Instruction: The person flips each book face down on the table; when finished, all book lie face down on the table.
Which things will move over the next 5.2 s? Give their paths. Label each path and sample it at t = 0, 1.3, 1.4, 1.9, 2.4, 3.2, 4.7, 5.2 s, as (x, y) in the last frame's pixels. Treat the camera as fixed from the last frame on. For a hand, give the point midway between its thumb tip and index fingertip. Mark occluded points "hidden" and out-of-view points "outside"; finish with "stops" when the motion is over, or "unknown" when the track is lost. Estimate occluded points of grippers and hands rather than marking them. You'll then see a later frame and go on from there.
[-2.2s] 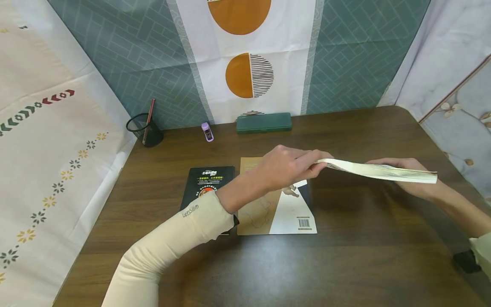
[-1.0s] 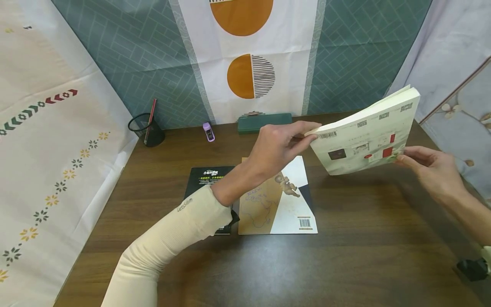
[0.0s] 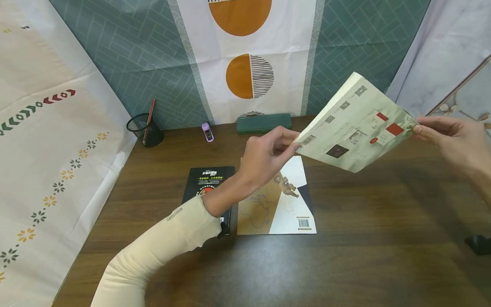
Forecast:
pale green book: (356, 126) (341, 161) (341, 164) (341, 175) (338, 181) (337, 182) stops
left hand: (297, 141) (310, 206) (312, 208) (323, 221) (329, 224) (335, 228) (298, 181) (302, 187)
right hand: (410, 123) (367, 112) (364, 114) (353, 125) (343, 132) (333, 136) (368, 171) (371, 175)

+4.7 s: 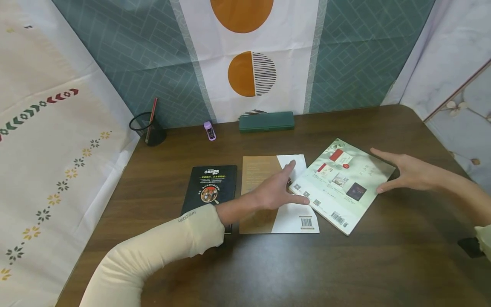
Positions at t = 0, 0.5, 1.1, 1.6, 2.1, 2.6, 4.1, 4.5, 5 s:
pale green book: (342, 183) (342, 183) (343, 185) (344, 185) (346, 186) (350, 187) (355, 186) stops
left hand: (301, 180) (305, 185) (308, 191) (309, 195) (313, 203) (317, 211) (327, 222) stops
right hand: (372, 170) (376, 174) (379, 172) (381, 170) (379, 166) (374, 163) (368, 159) unknown

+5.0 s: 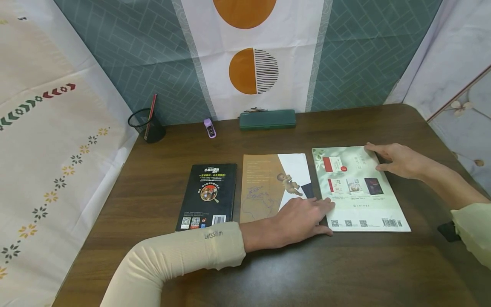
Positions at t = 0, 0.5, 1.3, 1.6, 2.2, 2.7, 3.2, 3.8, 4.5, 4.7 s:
left hand: (329, 223) (328, 224) (329, 225) (329, 225) (329, 223) (300, 194) (234, 169) (211, 186) (218, 195) (219, 195)
right hand: (370, 159) (370, 159) (369, 158) (369, 158) (369, 158) (354, 156) (339, 167) (342, 181) (339, 190) (337, 190)

